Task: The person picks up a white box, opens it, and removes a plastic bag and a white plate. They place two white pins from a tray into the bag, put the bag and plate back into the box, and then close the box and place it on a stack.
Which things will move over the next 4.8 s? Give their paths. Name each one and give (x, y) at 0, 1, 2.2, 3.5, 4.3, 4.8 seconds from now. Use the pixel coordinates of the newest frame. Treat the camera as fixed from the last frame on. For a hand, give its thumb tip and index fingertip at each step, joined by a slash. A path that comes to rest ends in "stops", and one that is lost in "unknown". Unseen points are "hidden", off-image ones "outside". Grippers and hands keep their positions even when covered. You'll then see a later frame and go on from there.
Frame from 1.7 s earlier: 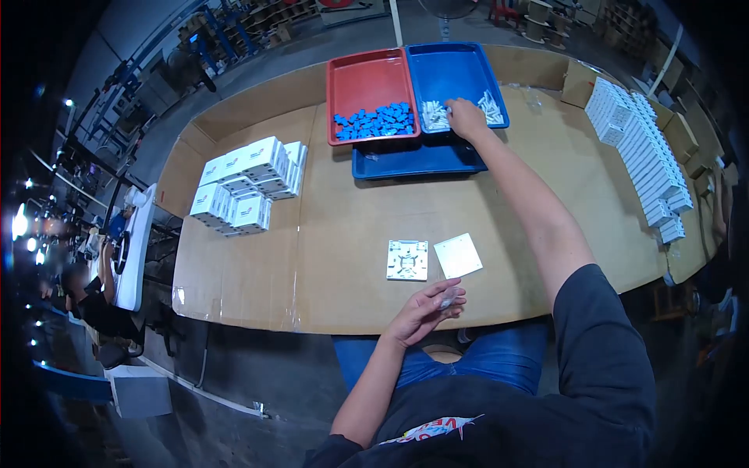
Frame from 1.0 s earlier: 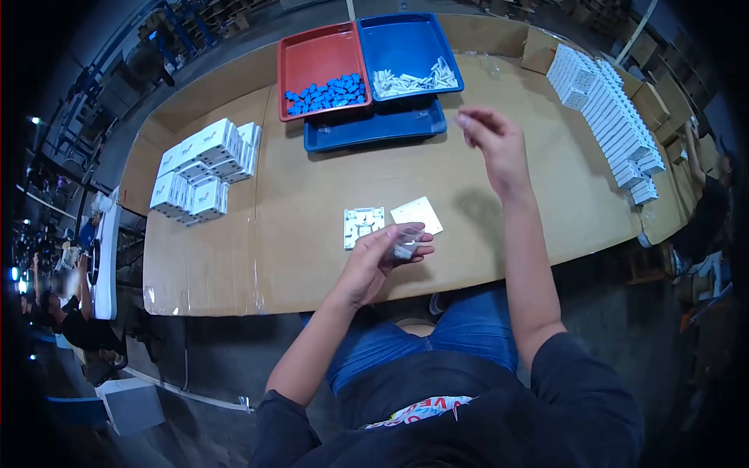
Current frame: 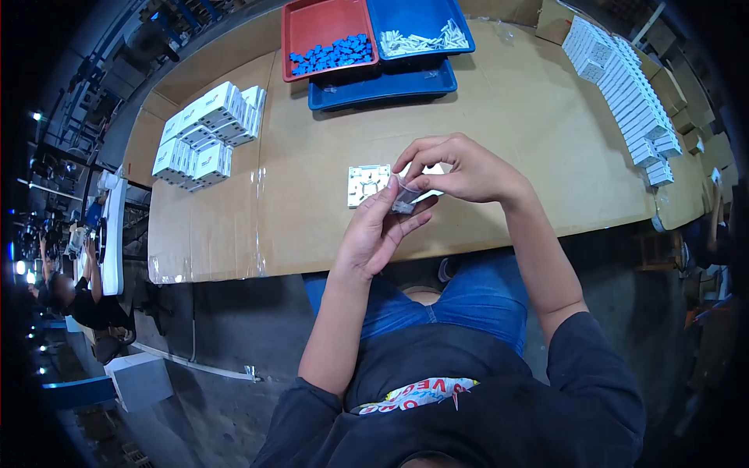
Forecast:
small clear plastic bag: (406, 197) (385, 187) (402, 199) (404, 206) (406, 207) (420, 204)
left hand: (385, 177)/(413, 178) (387, 193)/(385, 179) (383, 196)/(386, 190) (395, 204)/(392, 198) (398, 204)/(395, 198) (400, 204)/(401, 192)
right hand: (417, 185)/(409, 184) (408, 188)/(413, 163) (415, 189)/(415, 183) (410, 196)/(409, 190) (412, 201)/(410, 194) (428, 191)/(427, 186)

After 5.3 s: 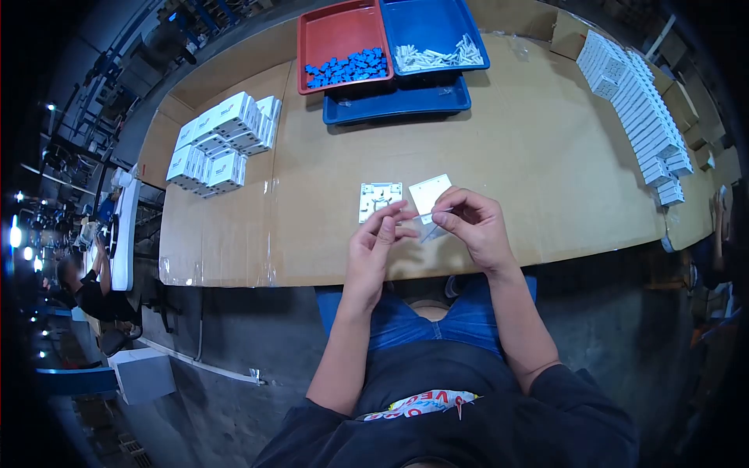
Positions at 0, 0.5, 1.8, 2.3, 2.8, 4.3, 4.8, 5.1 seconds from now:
small clear plastic bag: (432, 226) (426, 220) (400, 224) (407, 224) (398, 219) (378, 207) stops
left hand: (391, 215)/(407, 206) (402, 224)/(403, 218) (386, 224)/(381, 208) (396, 236)/(391, 219) (389, 231)/(385, 220) (372, 225)/(367, 210) stops
right hand: (436, 219)/(437, 213) (442, 219)/(435, 203) (416, 223)/(413, 204) (420, 221)/(416, 210) (412, 222)/(404, 210) (393, 210)/(396, 207) (394, 202)/(397, 203) (396, 204)/(400, 203)

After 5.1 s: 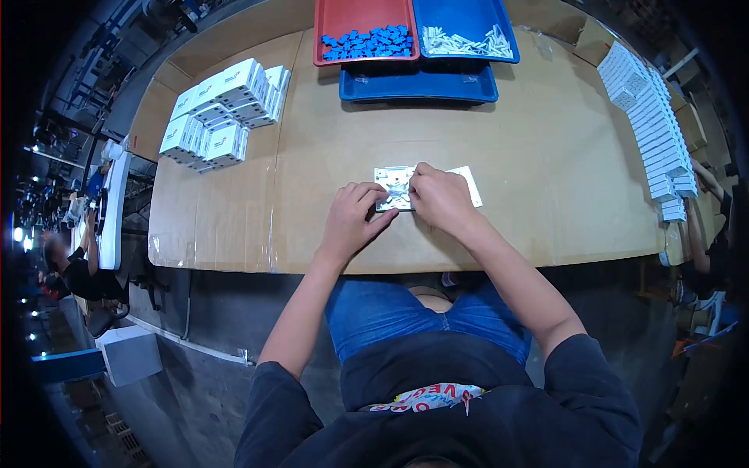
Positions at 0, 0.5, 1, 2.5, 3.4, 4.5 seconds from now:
white square box lid: (467, 184) (467, 184) (467, 184) (467, 184) (467, 184) (451, 185)
small blue connector: hidden hidden hidden (413, 143) (386, 174) (388, 155)
left hand: (394, 213)/(383, 199) (397, 216)/(387, 199) (407, 209)/(390, 183) (407, 203)/(380, 162) (405, 208)/(376, 160) (401, 202)/(374, 159)
right hand: (417, 193)/(420, 193) (419, 191)/(420, 190) (403, 140)/(407, 140) (414, 149)/(410, 134) (393, 179)/(387, 166) (456, 203)/(444, 176)

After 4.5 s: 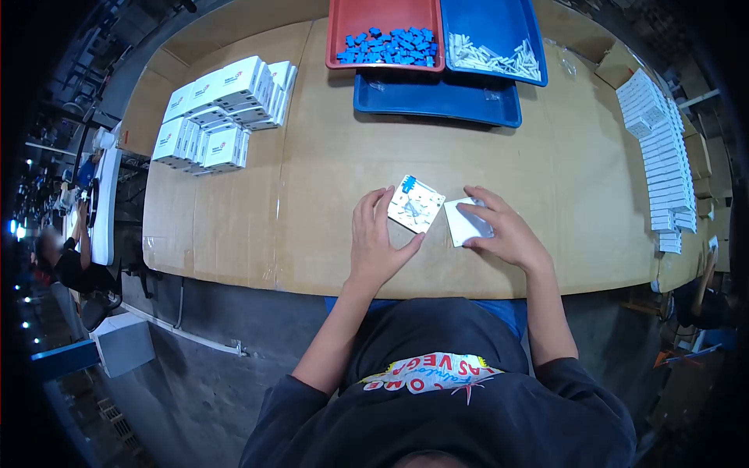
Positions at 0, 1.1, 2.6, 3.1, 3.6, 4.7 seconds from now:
white plastic box base: (415, 205) (387, 225) (429, 235) (433, 239) (433, 241) (429, 245)
white square box lid: (468, 221) (475, 211) (443, 216) (440, 219) (442, 226) (432, 236)
small clear plastic bag: (414, 212) (384, 219) (426, 233) (431, 238) (430, 239) hidden
small blue connector: (407, 185) (413, 232) (453, 251) (454, 250) (453, 252) hidden
left hand: (416, 234)/(393, 190) (345, 203)/(395, 192) (399, 206)/(442, 203) (404, 207)/(445, 205) (409, 208)/(446, 211) (385, 200)/(428, 198)
right hand: (471, 239)/(462, 210) (468, 230)/(473, 198) (440, 228)/(424, 202) (442, 225)/(421, 211) (436, 226)/(420, 216) (428, 262)/(411, 214)

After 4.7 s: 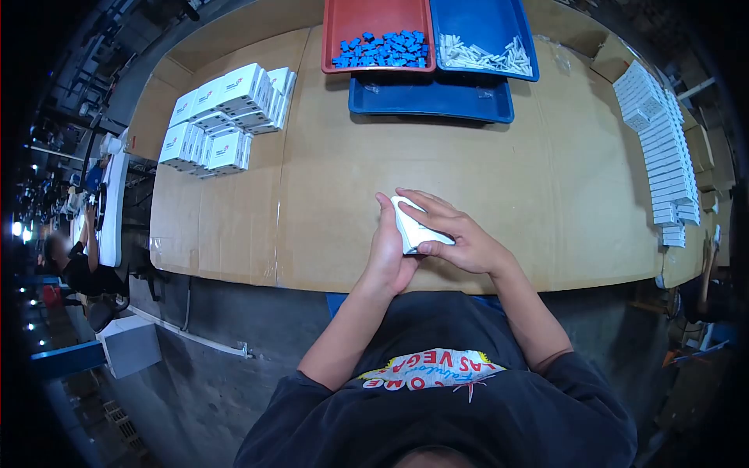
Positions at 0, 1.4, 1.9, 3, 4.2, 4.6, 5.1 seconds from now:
white plastic box base: (419, 238) (429, 216) (435, 199) (431, 214) (428, 225) (434, 205) (438, 207)
white square box lid: (418, 226) (430, 223) (434, 208) (431, 222) (429, 230) (436, 214) (436, 217)
left hand: (376, 195)/(419, 193) (433, 228)/(430, 196) (407, 208)/(385, 170) (423, 236)/(416, 209) (432, 240)/(428, 216) (426, 227)/(416, 201) (401, 205)/(415, 195)
right hand: (418, 253)/(399, 207) (449, 214)/(445, 196) (439, 222)/(446, 195) (442, 235)/(440, 208) (441, 239)/(440, 211) (452, 219)/(454, 187) (452, 224)/(455, 188)

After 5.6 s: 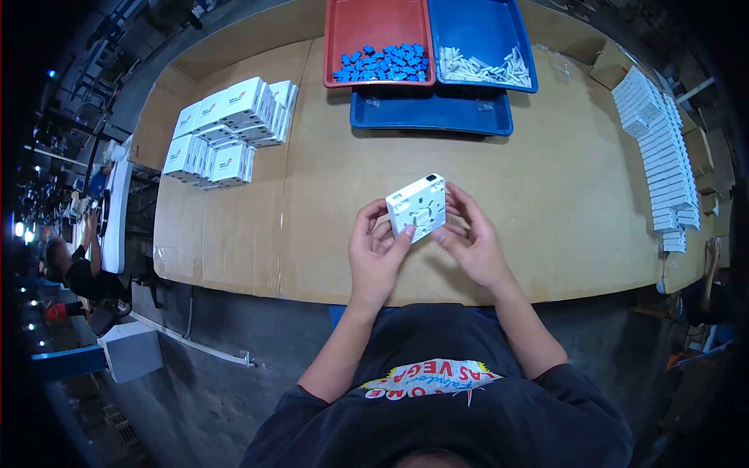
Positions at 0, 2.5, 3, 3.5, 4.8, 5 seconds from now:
white plastic box base: (418, 208) hidden hidden (644, 131) hidden hidden
white square box lid: (414, 206) hidden hidden (645, 129) hidden hidden

